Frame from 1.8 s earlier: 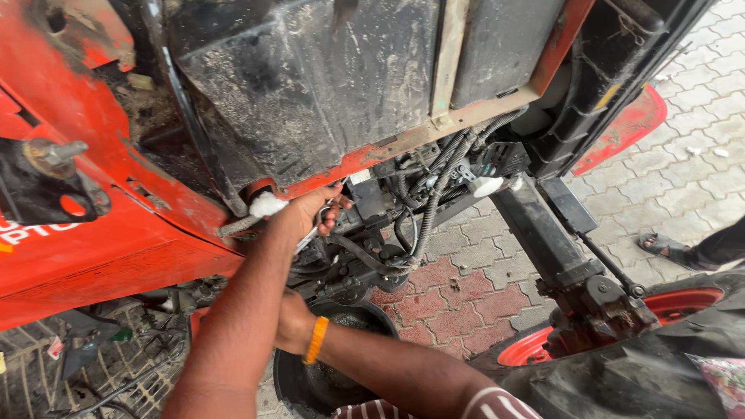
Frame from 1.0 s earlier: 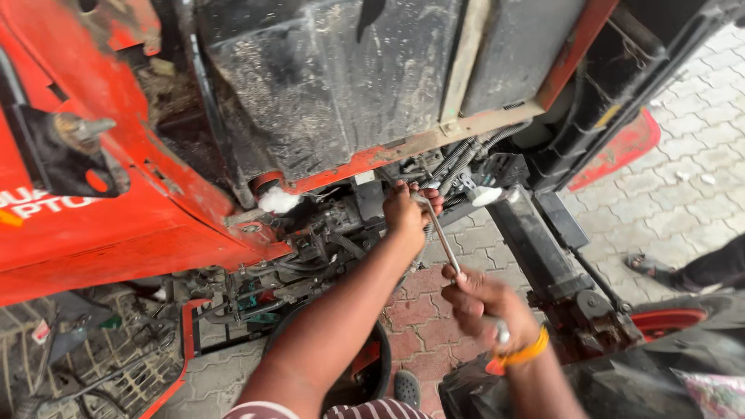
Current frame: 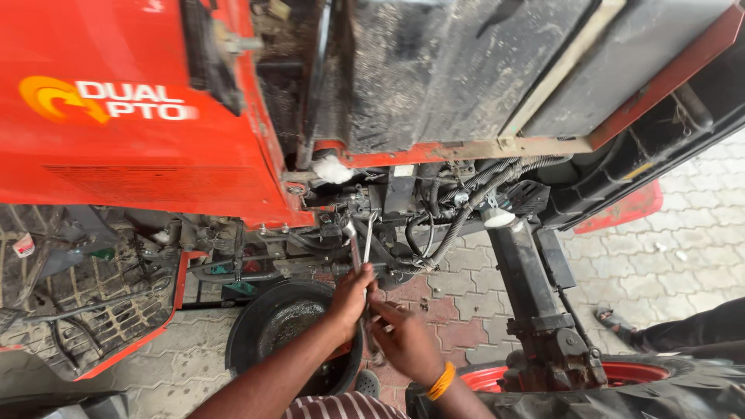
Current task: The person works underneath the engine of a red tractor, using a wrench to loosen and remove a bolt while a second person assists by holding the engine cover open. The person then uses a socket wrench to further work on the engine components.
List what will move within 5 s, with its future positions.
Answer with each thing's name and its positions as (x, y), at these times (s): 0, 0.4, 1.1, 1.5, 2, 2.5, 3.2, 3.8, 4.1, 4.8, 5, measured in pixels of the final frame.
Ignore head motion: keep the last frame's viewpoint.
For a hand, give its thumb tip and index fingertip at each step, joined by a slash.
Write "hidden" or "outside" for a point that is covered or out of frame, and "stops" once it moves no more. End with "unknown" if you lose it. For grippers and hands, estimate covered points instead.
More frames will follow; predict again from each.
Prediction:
large steel ring wrench: (361, 285) (272, 336) (135, 354) (162, 362) (115, 308) (94, 310) hidden hidden hidden hidden hidden
small steel ring wrench: (368, 247) (291, 319) (162, 319) (230, 300) (367, 344) (367, 296) hidden hidden hidden (383, 196) (364, 197)
left hand: (370, 267)/(373, 283) (279, 336)/(277, 342) (154, 344)/(167, 335) (165, 334)/(180, 331) (143, 313)/(112, 301) (134, 316)/(111, 310) (288, 295)/(288, 278) (240, 319)/(238, 312) (248, 322)/(247, 314) (359, 197)/(362, 172) (348, 203)/(347, 182)
right hand: (378, 325)/(378, 296) (409, 170)/(415, 167) (259, 307)/(258, 303) (244, 287)/(239, 285) (361, 347)/(356, 347) (370, 297)/(362, 291) (356, 171)/(345, 170) (378, 184)/(366, 184) (447, 180)/(441, 181) (379, 194)/(373, 196) (366, 185)/(362, 185)

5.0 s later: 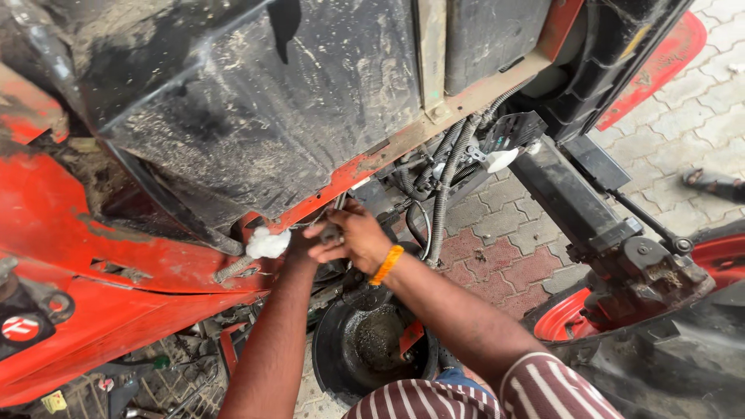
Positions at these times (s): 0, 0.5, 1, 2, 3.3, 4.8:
small steel ring wrench: (335, 221) hidden hidden (313, 231) (419, 266) (443, 271)
left hand: (337, 219)/(327, 198) (349, 238)/(341, 212) (345, 241)/(343, 221) (336, 222)/(320, 213) (341, 177)/(336, 188) (342, 176)/(337, 189)
right hand: (330, 209)/(328, 210) (310, 193)/(301, 188) (358, 218)/(348, 203) (308, 219)/(300, 215) (454, 279)/(434, 274) (462, 294)/(448, 289)

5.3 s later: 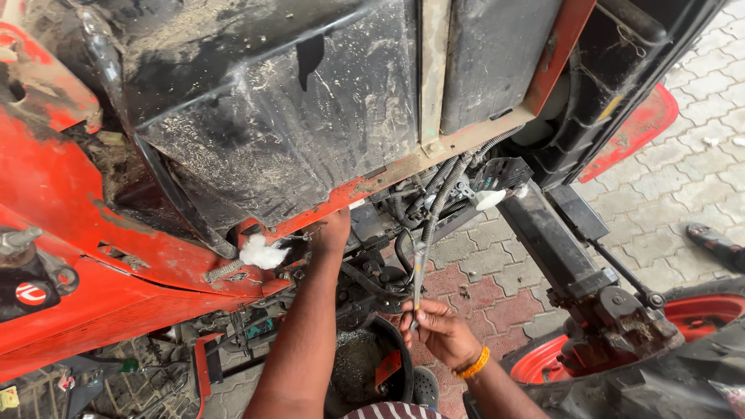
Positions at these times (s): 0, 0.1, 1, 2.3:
small steel ring wrench: (417, 291) (419, 292) (417, 313) (413, 313)
left hand: (341, 201)/(336, 209) (340, 203)/(335, 210) (340, 201)/(337, 212) (347, 190)/(347, 176)
right hand: (421, 311)/(406, 307) (420, 315)/(406, 312) (411, 330)/(397, 326) (412, 330)/(399, 326)

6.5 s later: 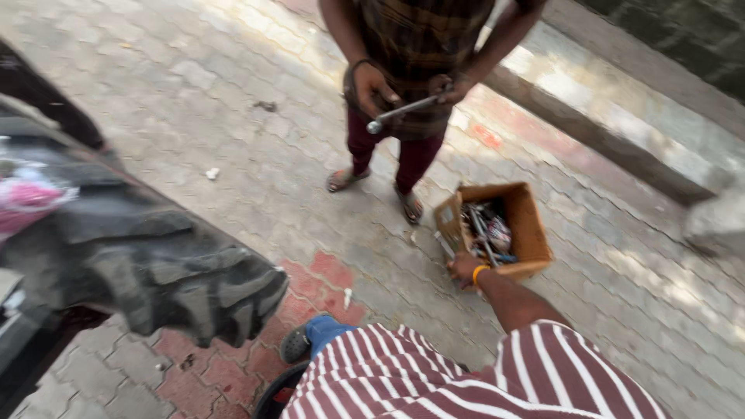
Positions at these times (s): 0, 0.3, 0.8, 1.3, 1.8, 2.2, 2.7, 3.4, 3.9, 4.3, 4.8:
small steel ring wrench: (449, 253) (273, 315) outside outside outside outside outside outside outside outside outside
right hand: (439, 261)/(437, 264) (290, 323)/(286, 329) outside outside outside outside outside outside outside outside outside

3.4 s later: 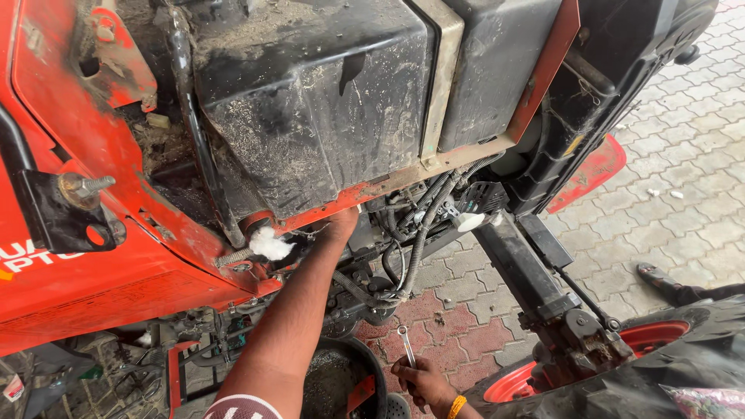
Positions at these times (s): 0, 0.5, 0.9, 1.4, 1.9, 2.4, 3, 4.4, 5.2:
small steel ring wrench: (411, 356) (415, 350) (409, 348) (390, 279) hidden hidden hidden hidden hidden
left hand: (355, 192)/(348, 192) (354, 199)/(348, 195) (353, 197)/(348, 195) (346, 203)/(342, 204) (339, 202)/(335, 204) (339, 201)/(334, 206) (339, 201)/(335, 209) (342, 203)/(335, 211) (341, 205)/(334, 204)
right hand: (397, 367)/(398, 372) (403, 360)/(400, 362) (399, 361)/(396, 364) (387, 283)/(382, 280) (354, 209)/(362, 204) stops

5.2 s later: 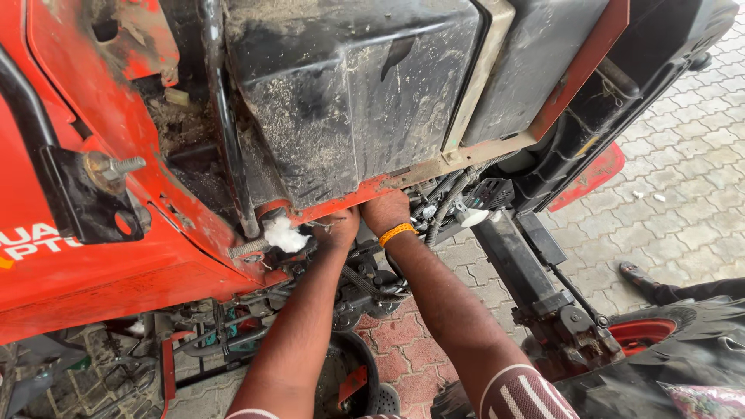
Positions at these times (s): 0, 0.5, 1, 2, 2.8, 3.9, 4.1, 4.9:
left hand: (351, 194)/(343, 193) (352, 191)/(345, 191) (327, 185)/(339, 188) (351, 192)/(346, 197) stops

